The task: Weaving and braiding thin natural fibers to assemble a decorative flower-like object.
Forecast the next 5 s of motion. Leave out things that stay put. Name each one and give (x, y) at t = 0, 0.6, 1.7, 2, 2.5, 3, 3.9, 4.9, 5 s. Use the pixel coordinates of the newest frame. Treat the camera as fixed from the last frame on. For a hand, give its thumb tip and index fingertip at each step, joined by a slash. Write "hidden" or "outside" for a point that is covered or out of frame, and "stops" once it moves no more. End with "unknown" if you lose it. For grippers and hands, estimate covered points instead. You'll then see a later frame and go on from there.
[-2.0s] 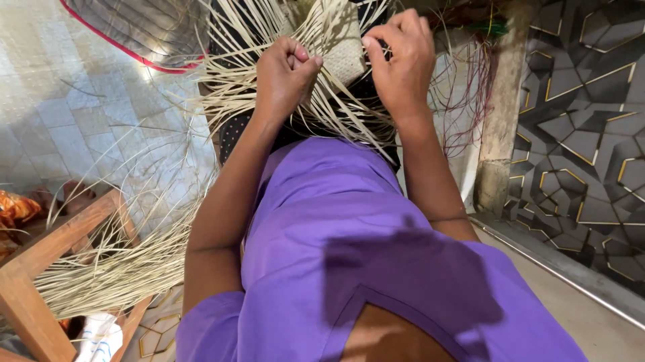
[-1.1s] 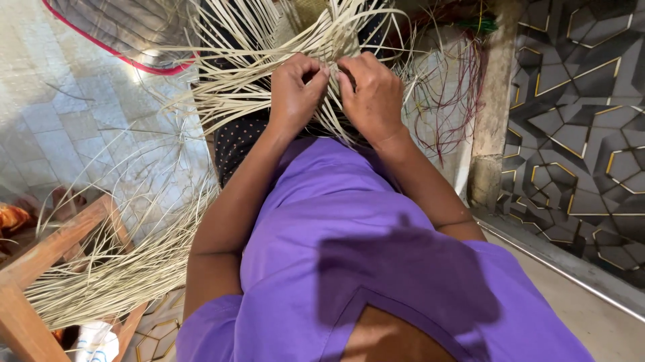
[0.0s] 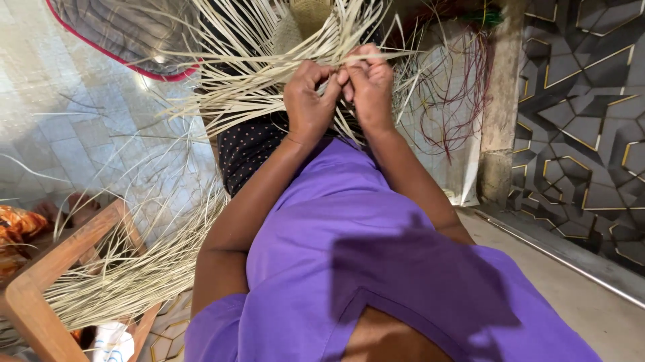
partly woven straw basket with loose fiber ends: (326, 42) (309, 54) (291, 44) (302, 48) (303, 56) (307, 54) (303, 49) (293, 51) (294, 56)
left hand: (337, 72)/(339, 77) (286, 76)/(286, 97) (278, 90)/(270, 79) (282, 87)/(282, 93) (291, 72)/(293, 94) (296, 79)/(296, 93) (283, 78)/(287, 84) (279, 92)/(282, 102) (280, 95)/(283, 101)
right hand: (351, 55)/(352, 61) (347, 44)/(350, 26) (276, 66)/(282, 68) (241, 125)/(236, 122) (231, 155)/(214, 158) (234, 168)/(234, 168) (298, 80)/(304, 97) (274, 90)/(280, 91) (285, 102)/(296, 107)

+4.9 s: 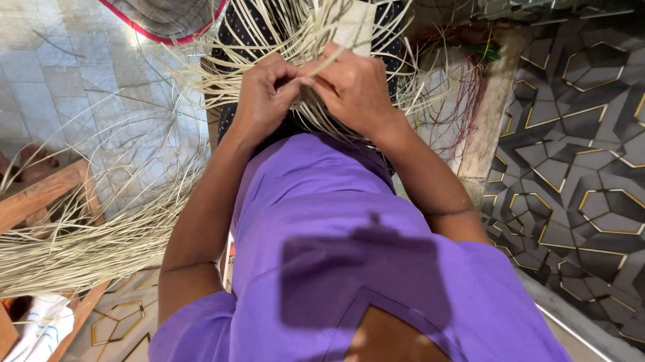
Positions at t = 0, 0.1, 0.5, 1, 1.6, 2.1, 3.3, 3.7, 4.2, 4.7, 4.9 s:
partly woven straw basket with loose fiber ends: (328, 40) (327, 45) (329, 51) (336, 51) (334, 41) (337, 47) (329, 41) (331, 40) (342, 46) (340, 45) (336, 45)
left hand: (301, 79)/(304, 89) (303, 83)/(305, 89) (306, 90)/(307, 93) (317, 84)/(319, 90) (309, 75)/(318, 74) (313, 80)/(320, 85) (316, 71)/(318, 76) (321, 67)/(315, 86) (324, 70)/(318, 87) (324, 62)/(307, 87) (320, 52)/(296, 88)
right hand: (302, 76)/(306, 78) (310, 90)/(318, 98) (331, 111)/(332, 118) (332, 104)/(341, 109) (321, 62)/(320, 55) (324, 96)/(336, 101) (333, 69)/(339, 68) (317, 51)/(332, 54) (353, 104)/(359, 104) (363, 96)/(348, 103) (318, 117)/(315, 114)

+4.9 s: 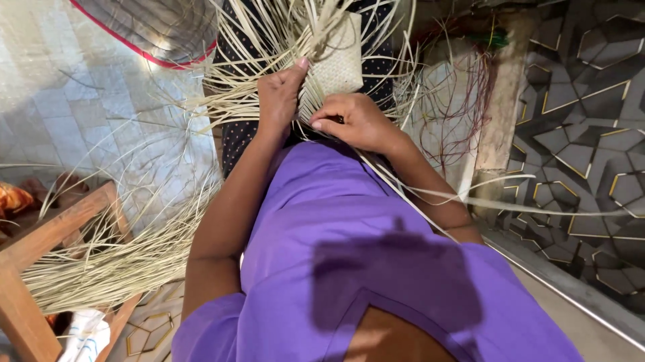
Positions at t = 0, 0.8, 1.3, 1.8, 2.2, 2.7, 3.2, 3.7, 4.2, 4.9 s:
partly woven straw basket with loose fiber ends: (322, 54) (318, 44) (322, 40) (340, 51) (340, 53) (342, 43) (323, 45) (325, 46) (316, 53) (315, 59)
left hand: (308, 63)/(289, 99) (316, 74)/(310, 76) (311, 70)/(314, 71) (322, 65)/(319, 84) (327, 72)/(326, 86) (329, 71)/(316, 97) (263, 89)/(278, 121) (305, 75)/(299, 91) (297, 80)/(298, 83) (296, 87)/(299, 94)
right hand: (312, 125)/(309, 122) (319, 77)/(311, 70) (321, 76)/(330, 79) (213, 180)/(220, 181) (215, 179)/(219, 186) (212, 275)/(198, 280) (312, 83)/(348, 101) (302, 96)/(333, 111) (305, 81)/(321, 104) (306, 87)/(325, 107)

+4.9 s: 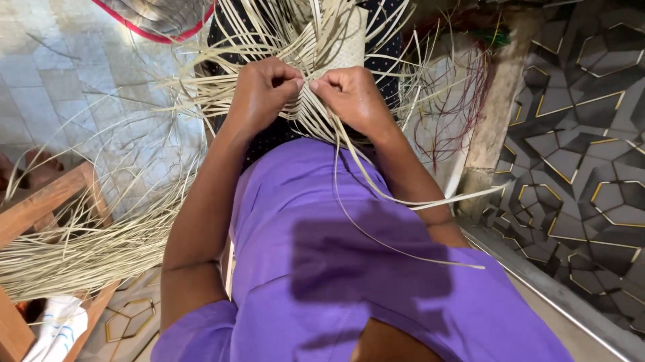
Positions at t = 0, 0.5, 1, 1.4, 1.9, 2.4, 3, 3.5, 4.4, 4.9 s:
partly woven straw basket with loose fiber ends: (324, 52) (317, 37) (316, 44) (326, 56) (330, 52) (336, 50) (328, 50) (332, 58) (333, 52) (326, 55)
left hand: (301, 81)/(304, 89) (296, 82)/(301, 95) (303, 83)/(306, 96) (303, 90)/(312, 92) (312, 94)/(315, 101) (317, 94)/(318, 102) (312, 90)/(315, 94) (316, 89)/(313, 102) (319, 92)/(317, 102) (314, 86)/(316, 92)
right hand: (312, 82)/(332, 105) (299, 65)/(302, 65) (295, 68)/(305, 69) (315, 101)/(322, 111) (338, 106)/(333, 110) (321, 85)/(341, 101) (310, 66)/(313, 65) (330, 112)/(338, 120) (322, 69)/(326, 84) (332, 77)/(331, 76)

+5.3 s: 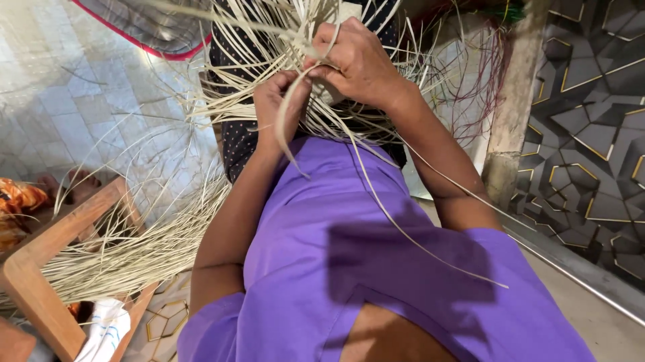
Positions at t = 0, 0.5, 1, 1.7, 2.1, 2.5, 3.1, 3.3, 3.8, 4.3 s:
partly woven straw basket with loose fiber ends: (316, 46) (321, 48) (325, 49) (323, 58) (321, 57) (322, 45) (324, 50) (331, 57) (335, 65) (361, 44)
left hand: (308, 80)/(313, 87) (312, 75)/(313, 90) (312, 74)/(306, 93) (262, 14)/(262, 26) (291, 63)/(285, 79) (318, 74)/(311, 81) (317, 79)/(306, 98) (323, 90)/(311, 106) (330, 103)/(315, 114) (345, 78)/(335, 87)
right hand: (304, 71)/(309, 66) (319, 93)/(333, 92) (401, 34)/(354, 81) (319, 119)/(334, 125) (317, 116)/(335, 127) (345, 132)/(360, 127) (453, 45)/(454, 28) (380, 19)/outside (358, 33)/(344, 30) (400, 15)/(395, 4)

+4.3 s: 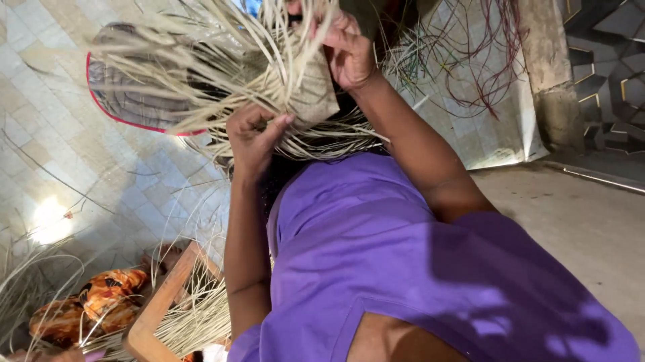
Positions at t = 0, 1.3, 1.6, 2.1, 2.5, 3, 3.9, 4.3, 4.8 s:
partly woven straw basket with loose fiber ends: (294, 80) (273, 88) (266, 76) (254, 84) (255, 85) (267, 91) (247, 88) (260, 100) (269, 107)
left hand: (292, 115)/(287, 125) (273, 111)/(262, 138) (273, 108)/(261, 118) (262, 110)/(257, 110) (264, 112)/(256, 109) (269, 109)/(270, 117) (226, 150)/(235, 141) (230, 134)/(228, 130) (259, 131)/(257, 144)
right hand: (319, 39)/(310, 32) (603, 21)/outside (287, 119)/(275, 117) (264, 98)/(249, 104) (265, 102)/(265, 109) (214, 215)/(222, 211) (257, 115)/(268, 121) (300, 101)/(303, 98) (301, 117)/(311, 116)

